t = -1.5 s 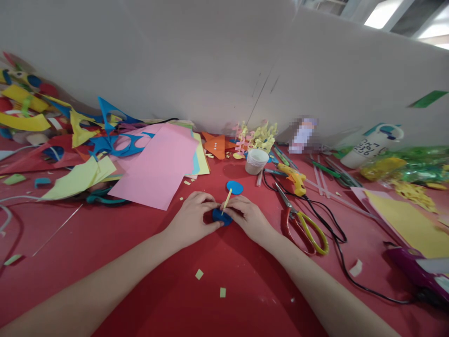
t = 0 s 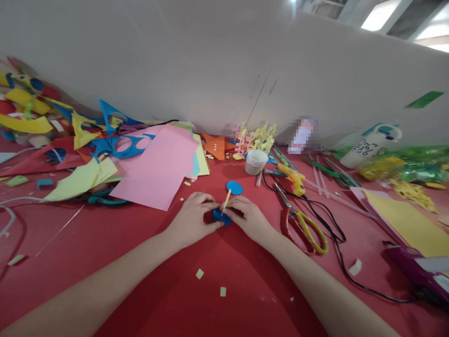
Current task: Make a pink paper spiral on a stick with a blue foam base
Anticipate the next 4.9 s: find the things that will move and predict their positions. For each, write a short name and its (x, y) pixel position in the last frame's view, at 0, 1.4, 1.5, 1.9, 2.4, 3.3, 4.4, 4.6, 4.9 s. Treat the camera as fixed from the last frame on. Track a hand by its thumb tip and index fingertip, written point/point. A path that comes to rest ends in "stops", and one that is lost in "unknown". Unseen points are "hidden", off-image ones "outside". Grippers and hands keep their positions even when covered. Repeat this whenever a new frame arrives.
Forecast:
left hand: (223, 224)/(222, 210) (224, 223)/(222, 210) (224, 224)/(222, 209) (224, 226)/(222, 208) (223, 227)/(222, 208) (225, 207)/(223, 202) (218, 210)/(222, 204) (222, 225)/(223, 208) (223, 226)/(223, 207)

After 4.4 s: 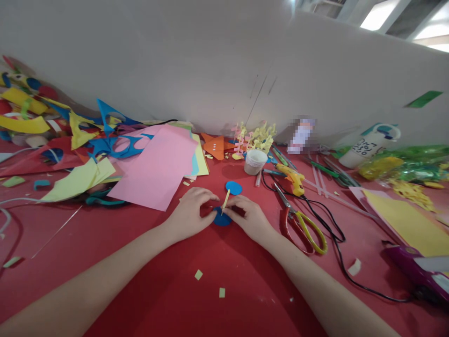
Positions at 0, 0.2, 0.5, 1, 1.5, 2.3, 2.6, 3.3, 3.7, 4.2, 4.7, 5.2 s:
left hand: (217, 211)/(221, 204) (221, 225)/(222, 208) stops

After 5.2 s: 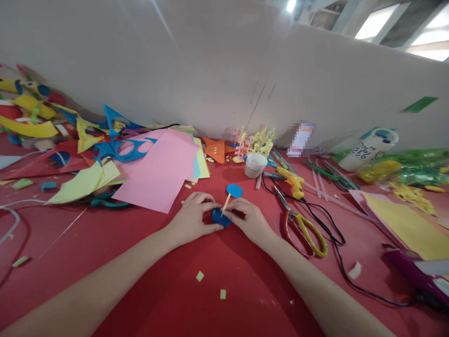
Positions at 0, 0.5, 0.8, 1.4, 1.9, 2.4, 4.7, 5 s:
thin wooden stick: (227, 203) (226, 203) (226, 203) (226, 203) (226, 203) (221, 191) (222, 177) (222, 177)
blue foam disc: (222, 218) (222, 218) (221, 218) (222, 218) (221, 218) (218, 205) (221, 190) (221, 190)
pink paper sheet: (159, 171) (159, 171) (159, 171) (159, 171) (159, 171) (159, 171) (169, 244) (186, 232)
left hand: (222, 228)/(222, 209) (221, 227)/(221, 209) (221, 227)/(222, 209) (222, 227)/(221, 210) (222, 227)/(221, 210) (221, 213)/(217, 198) (134, 289)/(169, 272) (195, 263)/(200, 271)
right hand: (225, 212)/(222, 213) (225, 212)/(222, 213) (225, 212)/(222, 213) (225, 212)/(222, 213) (224, 213)/(221, 214) (241, 196)/(235, 195) (218, 276)/(223, 279) (228, 261)/(228, 265)

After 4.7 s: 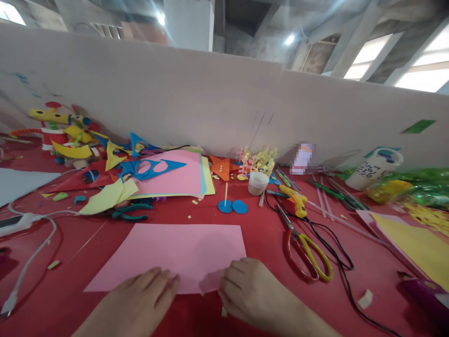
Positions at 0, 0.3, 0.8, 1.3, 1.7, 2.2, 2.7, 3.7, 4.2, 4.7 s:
pink paper sheet: (179, 255) (194, 244) (196, 241) stops
left hand: (146, 296)/(177, 284) (201, 276)/(206, 284) (200, 265)/(204, 268) (197, 264)/(199, 266) (195, 264)/(216, 262) (205, 278)/(229, 275) (204, 277)/(228, 276) (185, 266)/(186, 266) (184, 265)/(190, 268) (180, 273)/(195, 280)
right hand: (222, 291)/(227, 295) (232, 276)/(232, 281) (246, 270)/(250, 277) (251, 267)/(262, 277) (252, 267)/(260, 276) (246, 266)/(249, 256) (250, 269)/(246, 251) (228, 271)/(226, 275) (226, 273)/(212, 270) (233, 282)/(207, 276)

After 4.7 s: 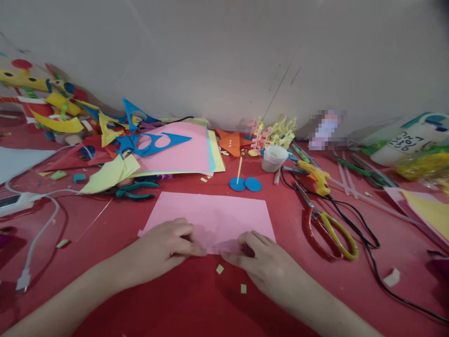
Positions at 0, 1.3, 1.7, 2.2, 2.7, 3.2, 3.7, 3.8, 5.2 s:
pink paper sheet: (210, 221) (243, 221) stops
left hand: (192, 252)/(208, 258) (210, 246)/(213, 244) (213, 246)/(214, 246) (210, 250)/(208, 248) (193, 249)/(194, 248) (184, 251)/(187, 252) (184, 248)/(189, 249) (186, 247)/(189, 245) (205, 251)/(202, 252)
right hand: (247, 260)/(220, 254) (246, 246)/(246, 248) (244, 247)/(238, 245) (250, 253)/(223, 253) (252, 252)/(225, 252) (253, 251)/(227, 255) stops

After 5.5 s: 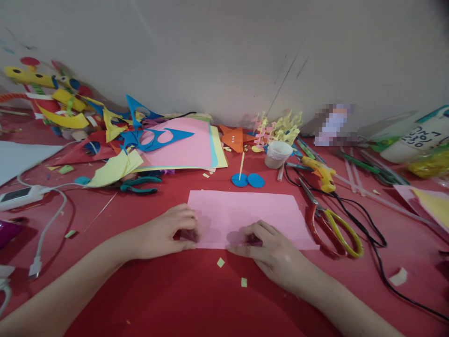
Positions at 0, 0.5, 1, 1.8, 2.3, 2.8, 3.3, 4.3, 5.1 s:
pink paper sheet: (246, 218) (246, 218) (245, 218) (245, 219) (245, 218) (244, 218) (247, 216) (261, 203) (245, 200)
left hand: (197, 244)/(196, 246) (190, 247)/(187, 244) (192, 243)/(187, 242) (205, 250)/(203, 240) (192, 243)/(210, 228) (170, 236)/(197, 227) (184, 195)/(189, 194) unknown
right hand: (253, 247)/(229, 248) (252, 246)/(228, 248) (252, 247)/(228, 248) (253, 246)/(227, 249) (251, 247)/(228, 249) (253, 247)/(228, 250) (245, 244)/(238, 245) (381, 98)/(314, 115) (332, 119)/(315, 138)

